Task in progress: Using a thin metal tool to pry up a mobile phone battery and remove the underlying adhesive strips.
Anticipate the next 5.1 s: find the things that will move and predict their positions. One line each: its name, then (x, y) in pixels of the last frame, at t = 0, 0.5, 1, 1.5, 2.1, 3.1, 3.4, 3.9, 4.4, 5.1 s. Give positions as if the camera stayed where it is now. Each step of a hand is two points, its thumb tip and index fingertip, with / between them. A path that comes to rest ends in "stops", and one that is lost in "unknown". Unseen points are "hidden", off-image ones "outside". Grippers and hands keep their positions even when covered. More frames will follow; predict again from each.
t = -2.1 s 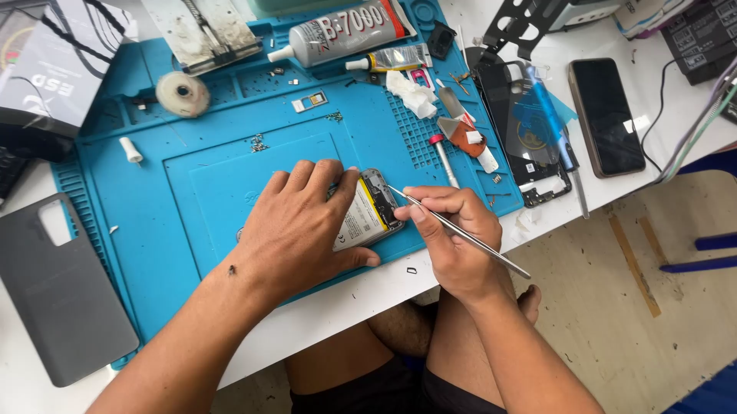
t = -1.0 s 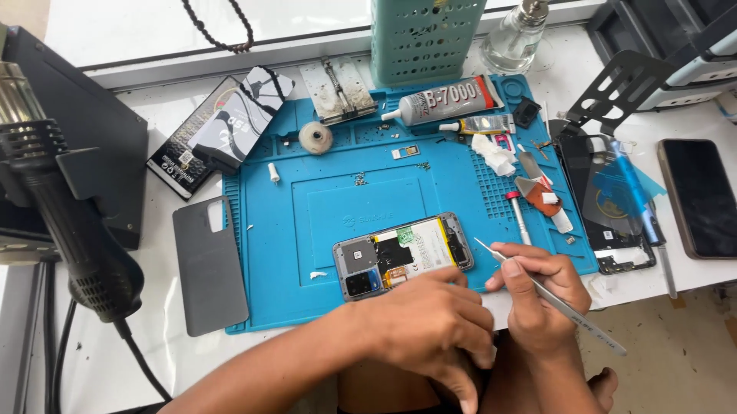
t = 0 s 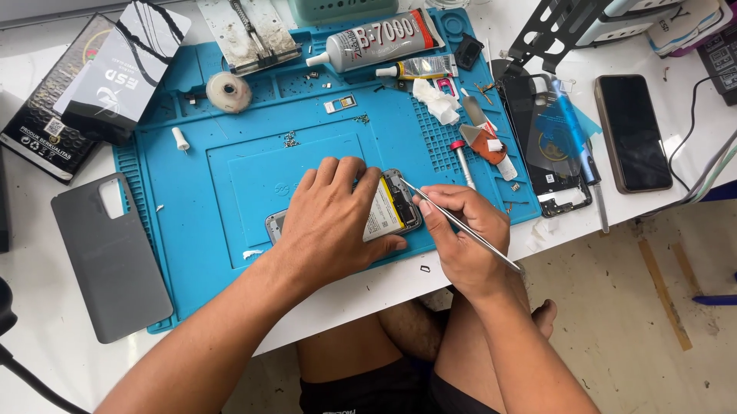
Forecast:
metal tweezers: (462, 225) (450, 228) (447, 221) (459, 224) (453, 220) (453, 221) (459, 219) (458, 223) (454, 220) (463, 217)

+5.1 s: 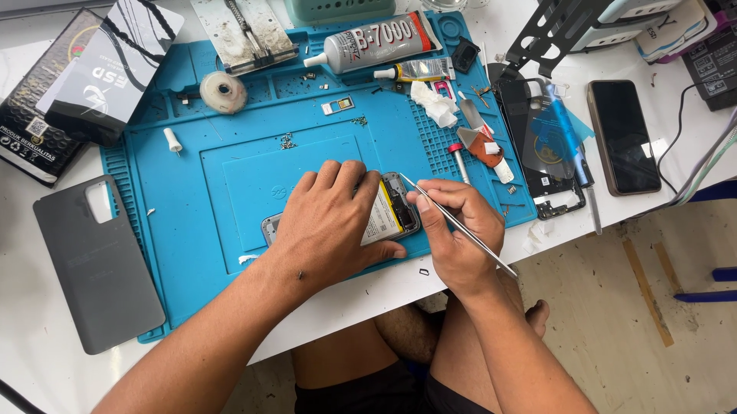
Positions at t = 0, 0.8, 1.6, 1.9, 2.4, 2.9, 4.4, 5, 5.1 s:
metal tweezers: (458, 224) (452, 225) (463, 236) (473, 239) (474, 234) (483, 233) (446, 236) stops
left hand: (406, 256)/(370, 187) (401, 251)/(371, 183) (400, 228)/(382, 183) (394, 205)/(370, 217) (406, 238)/(396, 232) (393, 213)/(385, 217) (397, 249)/(365, 184) stops
right hand: (421, 199)/(425, 197) (413, 203)/(420, 199) (423, 217)/(426, 213) (433, 221)/(434, 222) (435, 207)/(442, 212) (445, 207)/(449, 213) (412, 201)/(417, 207) stops

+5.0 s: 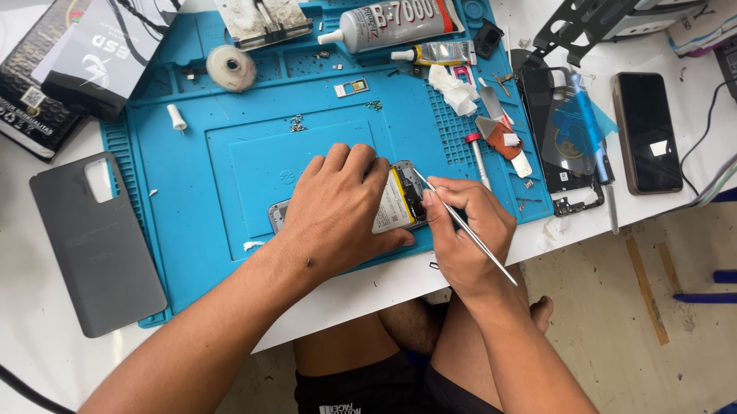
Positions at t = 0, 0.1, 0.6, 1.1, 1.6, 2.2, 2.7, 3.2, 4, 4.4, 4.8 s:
metal tweezers: (465, 227) (466, 227) (478, 225) (500, 242) (512, 264) (485, 202) (546, 224) (503, 263) (504, 315) (508, 334) (507, 337)
opened phone with exposed battery: (348, 207) (348, 207) (351, 206) (351, 207) (351, 213) (355, 232) (378, 243) (403, 195) (414, 198) (414, 202) (408, 211)
left hand: (406, 236)/(380, 169) (407, 236)/(381, 169) (406, 238)/(378, 168) (403, 241)/(385, 166) (400, 247)/(398, 175) (395, 224)/(439, 172) (409, 307)/(462, 211) (379, 226)/(380, 169) (397, 197)/(386, 114) (409, 198)/(390, 119) (399, 211)/(372, 130)
right hand: (431, 188)/(437, 197) (430, 187)/(437, 197) (439, 188)/(444, 192) (467, 200)/(470, 201) (491, 211)/(496, 204) (435, 212)/(461, 230) (461, 236)/(496, 271) (446, 240)/(435, 238) (445, 287)/(432, 248) (455, 301)/(437, 256) (459, 307)/(435, 266)

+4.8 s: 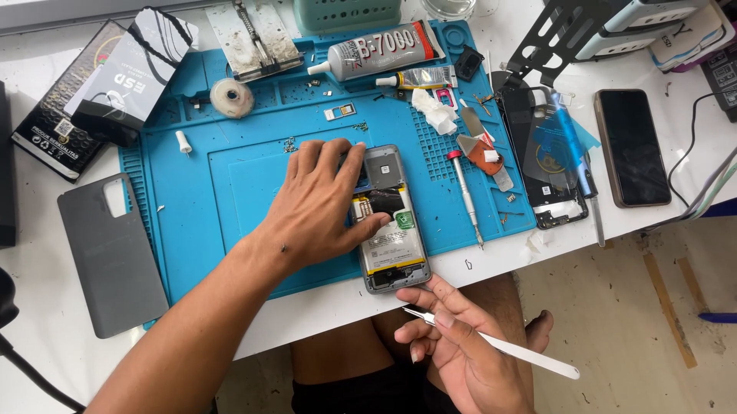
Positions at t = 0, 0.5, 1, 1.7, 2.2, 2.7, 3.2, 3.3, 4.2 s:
metal tweezers: (492, 340) (487, 327) (490, 318) (509, 333) (533, 357) (568, 383) (493, 332) (478, 319) (477, 323)
opened phone with exposed battery: (389, 219) (375, 216) (357, 219) (334, 222) (334, 222) (334, 222) (364, 215) stops
left hand: (389, 220)/(363, 146) (370, 216)/(334, 155) (369, 214)/(329, 163) (339, 184)/(344, 165) unknown
right hand: (443, 310)/(426, 272) (434, 302)/(415, 264) (439, 295)/(415, 264) (468, 314)/(433, 279) (506, 336)/(471, 321) (523, 351)/(480, 333) (447, 290)/(452, 288) (435, 283)/(445, 284) (432, 276)/(444, 286)

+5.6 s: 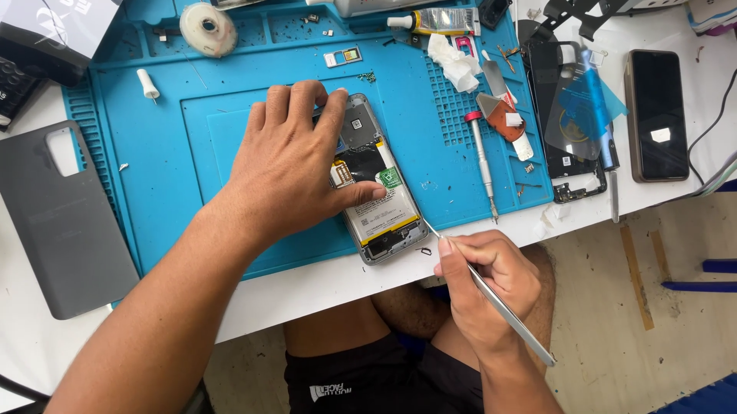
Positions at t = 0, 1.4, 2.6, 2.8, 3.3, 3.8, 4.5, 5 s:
metal tweezers: (489, 293) (482, 288) (477, 288) (475, 286) (478, 286) (475, 284) (485, 282) (476, 278)

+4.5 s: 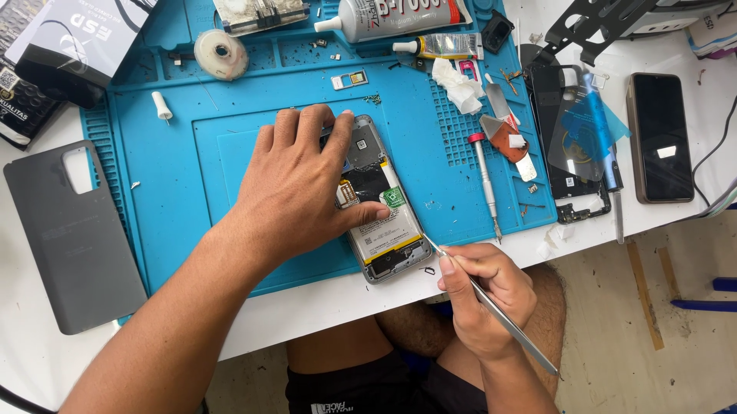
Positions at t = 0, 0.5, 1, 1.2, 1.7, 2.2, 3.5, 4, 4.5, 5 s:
metal tweezers: (489, 304) (480, 300) (485, 303) (484, 304) (477, 301) (479, 304) (467, 294) (480, 303) (476, 301) (494, 289)
right hand: (448, 260)/(455, 268) (438, 256)/(444, 270) (444, 257)/(452, 272) (443, 257)/(450, 269) (437, 253)/(442, 265) (442, 259)/(448, 265) (429, 251)/(437, 250) (442, 256)/(445, 264) (435, 254)/(439, 256) (437, 256)/(452, 251)

